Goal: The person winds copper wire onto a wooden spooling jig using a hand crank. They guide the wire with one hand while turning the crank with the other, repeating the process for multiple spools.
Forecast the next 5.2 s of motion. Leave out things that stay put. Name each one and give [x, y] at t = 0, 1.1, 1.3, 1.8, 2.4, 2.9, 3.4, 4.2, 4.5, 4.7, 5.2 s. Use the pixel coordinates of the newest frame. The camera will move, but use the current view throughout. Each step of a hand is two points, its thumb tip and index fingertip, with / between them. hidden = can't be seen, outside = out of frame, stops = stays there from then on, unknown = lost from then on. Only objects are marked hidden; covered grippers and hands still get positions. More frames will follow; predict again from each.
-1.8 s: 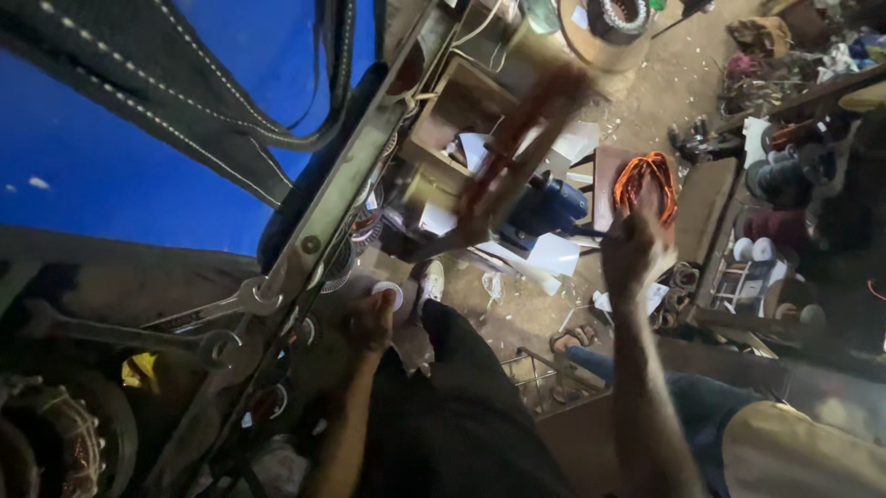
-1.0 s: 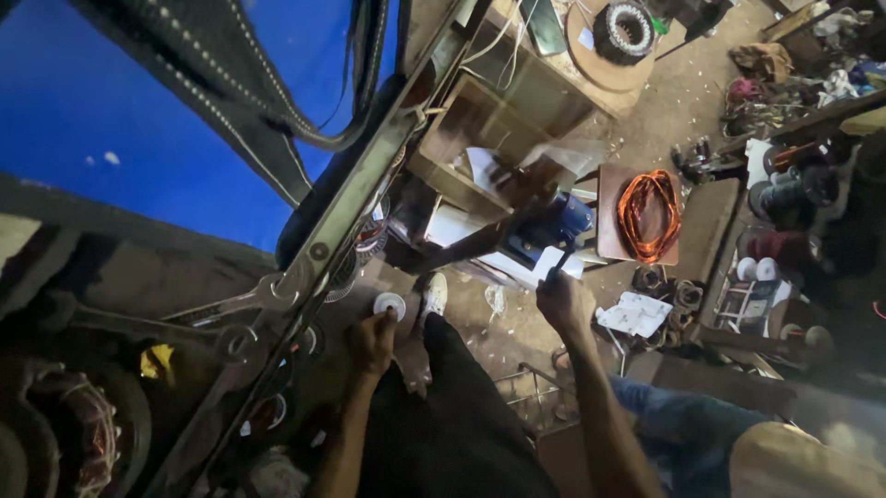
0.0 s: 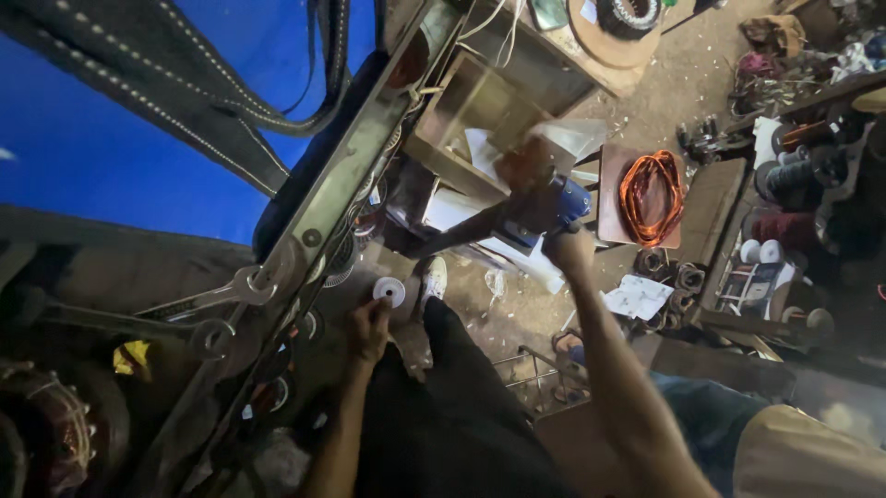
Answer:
metal hand crank: [562, 232] [575, 227] [559, 249] [607, 227] [560, 239] [601, 236] [578, 226] [609, 222] [599, 208] [567, 236] [596, 246]
left hand: [387, 300]/[386, 313] [387, 299]/[385, 317] [385, 301]/[385, 319] [391, 296]/[390, 309] [386, 298]/[382, 320] [394, 294]/[392, 298] [390, 295]/[382, 316] [397, 289]/[396, 299] [397, 290]/[392, 310] [396, 290]/[392, 310] [401, 287]/[400, 292]
right hand: [550, 239]/[552, 239] [557, 225]/[558, 225] [542, 269]/[546, 268] [639, 208]/[636, 208] [541, 256]/[546, 256] [638, 228]/[637, 237] [557, 221]/[560, 221] [642, 210]/[645, 208] [582, 217]/[580, 206] [557, 248]/[553, 240] [628, 247]/[627, 254]

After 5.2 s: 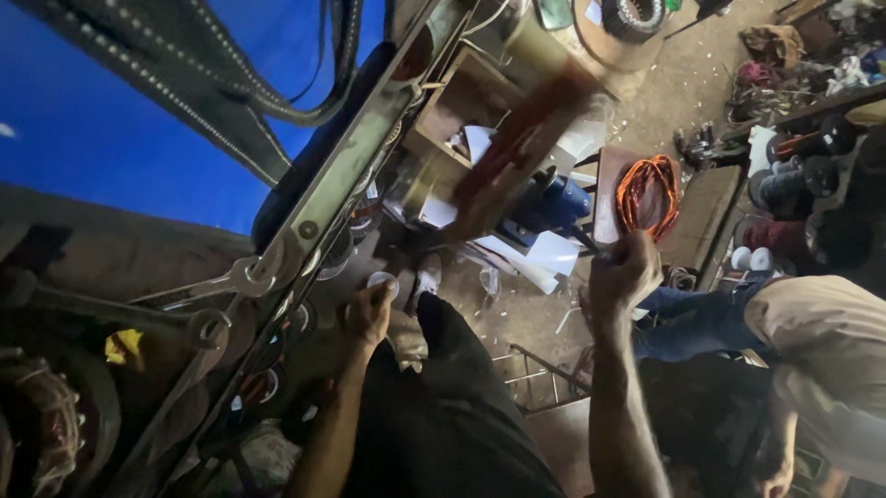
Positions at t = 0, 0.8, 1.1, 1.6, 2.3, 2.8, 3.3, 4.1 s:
metal hand crank: [590, 243] [553, 243] [575, 257] [609, 204] [562, 255] [606, 219] [564, 234] [579, 248]
left hand: [393, 283]/[393, 288] [388, 289]/[385, 306] [392, 286]/[391, 300] [391, 290]/[391, 281] stops
right hand: [621, 245]/[620, 252] [541, 254]/[544, 253] [576, 276]/[586, 283] [626, 197]/[627, 199] [552, 273]/[557, 274] [627, 212]/[628, 213] [550, 232]/[549, 228] [598, 249]/[600, 257]

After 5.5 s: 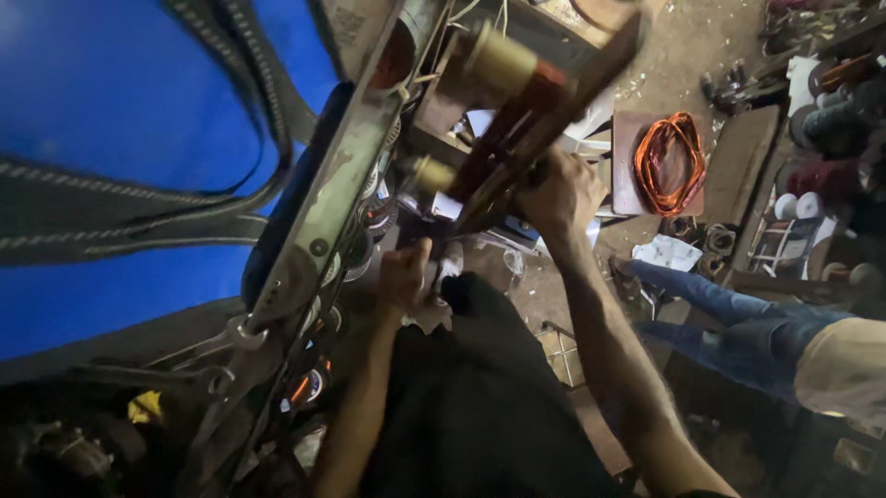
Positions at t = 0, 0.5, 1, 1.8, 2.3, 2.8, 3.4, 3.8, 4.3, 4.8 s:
wooden winding jig with copper coil: [523, 136] [516, 169] [511, 141] [521, 139] [517, 123] [522, 104] [487, 162] [496, 162] [489, 169] [489, 171]
left hand: [426, 246]/[420, 265] [419, 250]/[420, 246] [428, 110]/[435, 105] [518, 127]/[514, 113] [511, 117]/[508, 104] [456, 126]/[458, 117] [365, 106]/[353, 84] [361, 99]/[353, 94] [335, 114]/[336, 94] [335, 108]/[333, 106]
right hand: [514, 176]/[536, 168] [515, 192]/[532, 180] [516, 177]/[539, 172] [519, 174]/[538, 161] [551, 160]/[556, 121] [523, 86]/[526, 64] [485, 202]/[490, 188] [487, 193]/[496, 182] [485, 200]/[492, 189] [485, 201]/[494, 189]

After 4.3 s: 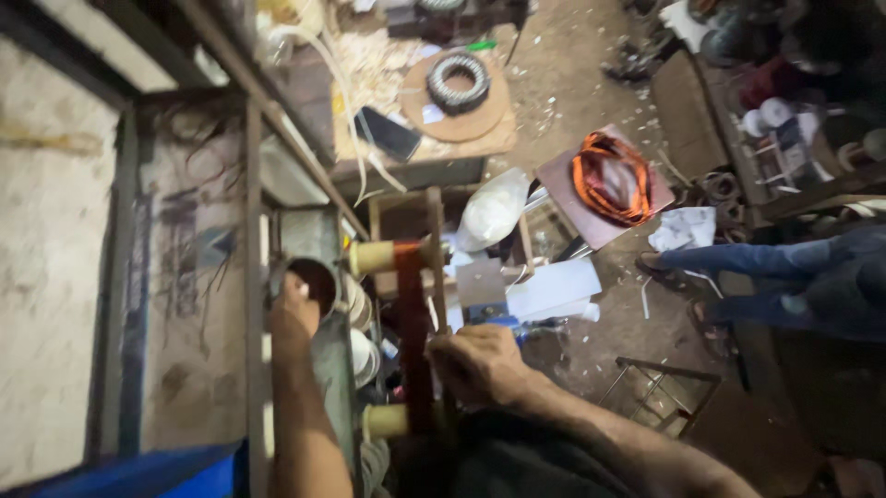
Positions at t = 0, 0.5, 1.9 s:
wooden winding jig with copper coil: [422, 332] [421, 337] [422, 294]
left hand: [304, 299]/[299, 282] [305, 291]/[303, 288] [412, 344]/[410, 341]
right hand: [435, 359]/[434, 350] [433, 363]/[433, 352] [456, 353]/[449, 341]

